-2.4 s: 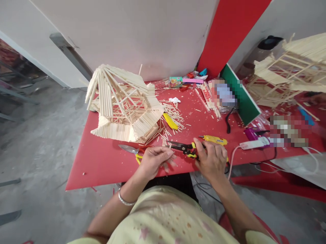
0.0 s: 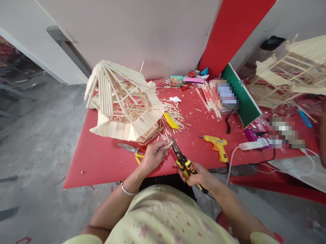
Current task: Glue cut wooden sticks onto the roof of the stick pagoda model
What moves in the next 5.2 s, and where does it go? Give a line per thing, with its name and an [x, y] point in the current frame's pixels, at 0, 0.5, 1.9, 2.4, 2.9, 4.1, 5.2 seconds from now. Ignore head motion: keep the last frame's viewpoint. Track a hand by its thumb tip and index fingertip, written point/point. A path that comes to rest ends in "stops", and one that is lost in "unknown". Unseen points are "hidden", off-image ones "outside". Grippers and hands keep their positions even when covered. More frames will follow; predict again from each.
black and yellow cutting pliers: [184, 163] [178, 147] [176, 145] stops
scissors with yellow and red handles: [136, 150] [136, 150] [129, 163] [128, 164] [131, 164] [135, 157] [135, 157]
short wooden stick: [168, 146] [162, 144] [111, 162] [111, 164] [113, 163] [134, 163] [143, 130]
left hand: [169, 145]/[169, 152] [163, 145]/[165, 148] [111, 162]/[116, 164] [113, 163]/[118, 166] [114, 161]/[120, 166] [131, 165]/[135, 163] [145, 142]/[144, 141]
right hand: [191, 183]/[177, 168] [183, 156]/[184, 141] [130, 174]/[129, 155] [129, 173]/[129, 157] [131, 173]/[131, 158] [139, 164]/[136, 163] unknown

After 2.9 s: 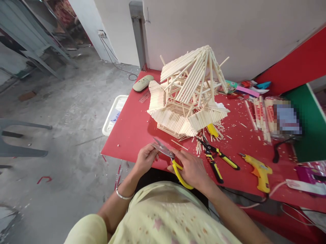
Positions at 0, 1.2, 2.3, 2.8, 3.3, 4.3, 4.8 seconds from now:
scissors with yellow and red handles: [172, 157] [178, 151] stops
yellow hot glue gun: [259, 168] [259, 168] hidden [275, 152] [296, 108] [263, 90] [262, 146]
short wooden stick: [155, 149] [188, 158] [232, 133] [201, 97] [204, 92] [200, 91] [197, 148]
left hand: [158, 148]/[160, 154] [187, 160]/[187, 159] [238, 147]/[223, 143] [203, 108]/[193, 110] [202, 101]/[193, 105] [198, 98]/[195, 101] [192, 155]/[194, 152]
right hand: [170, 165]/[171, 150] [195, 162]/[189, 159] unknown

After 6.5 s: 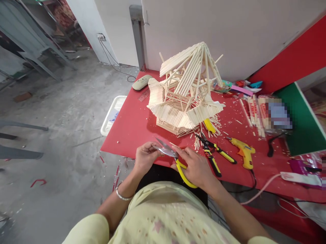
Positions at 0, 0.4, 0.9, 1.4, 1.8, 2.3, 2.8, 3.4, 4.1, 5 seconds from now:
scissors with yellow and red handles: [176, 156] [176, 158] [178, 159] [179, 158] [181, 160] [181, 159] [182, 157] [180, 156] [179, 157] [181, 160]
left hand: [164, 151]/[161, 148] [165, 152]/[161, 150] [165, 151]/[159, 150] [162, 149]/[156, 151] [162, 150]/[153, 155] [162, 151]/[155, 154] [164, 147]/[157, 148] [164, 147]/[163, 143] [164, 148]/[166, 149] [171, 154]/[171, 155]
right hand: [174, 164]/[174, 147] [173, 168]/[172, 151] [175, 166]/[173, 155] [176, 168]/[175, 151] [176, 169]/[174, 157] [176, 169]/[175, 152] [178, 164]/[178, 150] [175, 164]/[176, 149] [174, 165]/[175, 150] [177, 167]/[178, 153]

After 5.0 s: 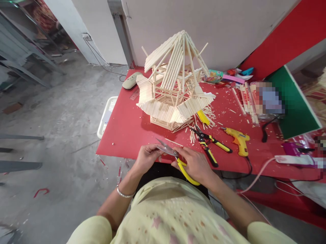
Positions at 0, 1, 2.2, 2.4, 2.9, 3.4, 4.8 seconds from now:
scissors with yellow and red handles: [176, 155] [177, 154] [164, 140] stops
yellow hot glue gun: [239, 138] [239, 138] [239, 138] [239, 138] [242, 135] [274, 100] [234, 65]
short wooden stick: [157, 149] [157, 146] [202, 141] [213, 136] [190, 100] [185, 76] [184, 73]
left hand: [165, 150]/[166, 151] [163, 147]/[164, 150] [198, 143]/[194, 144] [210, 143]/[207, 143] [193, 112]/[188, 113] [183, 87]/[177, 91] [177, 84]/[178, 85]
right hand: [172, 163]/[174, 148] [175, 161]/[175, 148] [210, 138]/[204, 137] [256, 136]/[243, 128] [246, 141]/[244, 141] [275, 116]/[270, 117] [218, 84]/[236, 75]

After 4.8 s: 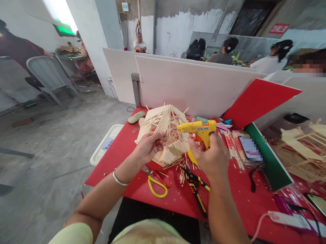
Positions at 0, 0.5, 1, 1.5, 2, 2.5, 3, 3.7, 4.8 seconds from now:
yellow hot glue gun: [201, 129] [201, 128] [227, 174] [221, 178] [220, 183] stops
short wooden stick: [170, 129] [170, 130] [169, 165] [167, 176] [169, 181] [168, 184] [165, 184] [164, 179] [172, 183]
left hand: [165, 135]/[166, 135] [166, 135]/[166, 136] [165, 172]/[165, 173] [163, 182]/[164, 185] [166, 187]/[167, 190] [165, 187]/[165, 190] [163, 184]/[163, 183] [165, 187]/[168, 187] [166, 191]/[163, 199]
right hand: [191, 139]/[203, 135] [192, 137]/[202, 134] [221, 180]/[227, 182] [221, 185]/[229, 181] [174, 182]/[170, 177] [174, 183]/[172, 184] [167, 188]/[164, 186] [178, 186]/[177, 179] [172, 181]/[167, 178]

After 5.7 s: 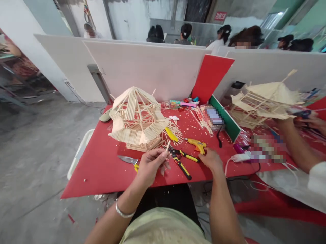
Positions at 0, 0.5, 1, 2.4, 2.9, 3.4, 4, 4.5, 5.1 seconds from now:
yellow hot glue gun: [207, 134] [216, 126] [178, 103] [164, 99] [163, 99] [163, 99] [197, 124] [197, 149] [197, 149]
short wooden stick: [168, 147] [138, 121] [137, 112] [136, 110] [137, 110] [137, 111] [136, 123] [142, 157] [134, 181]
left hand: [167, 152]/[168, 155] [139, 129]/[140, 131] [136, 117]/[134, 122] [134, 114]/[136, 118] [136, 115]/[137, 117] [136, 116]/[136, 118] [136, 130]/[137, 132] [145, 162]/[145, 163] [133, 171]/[133, 166]

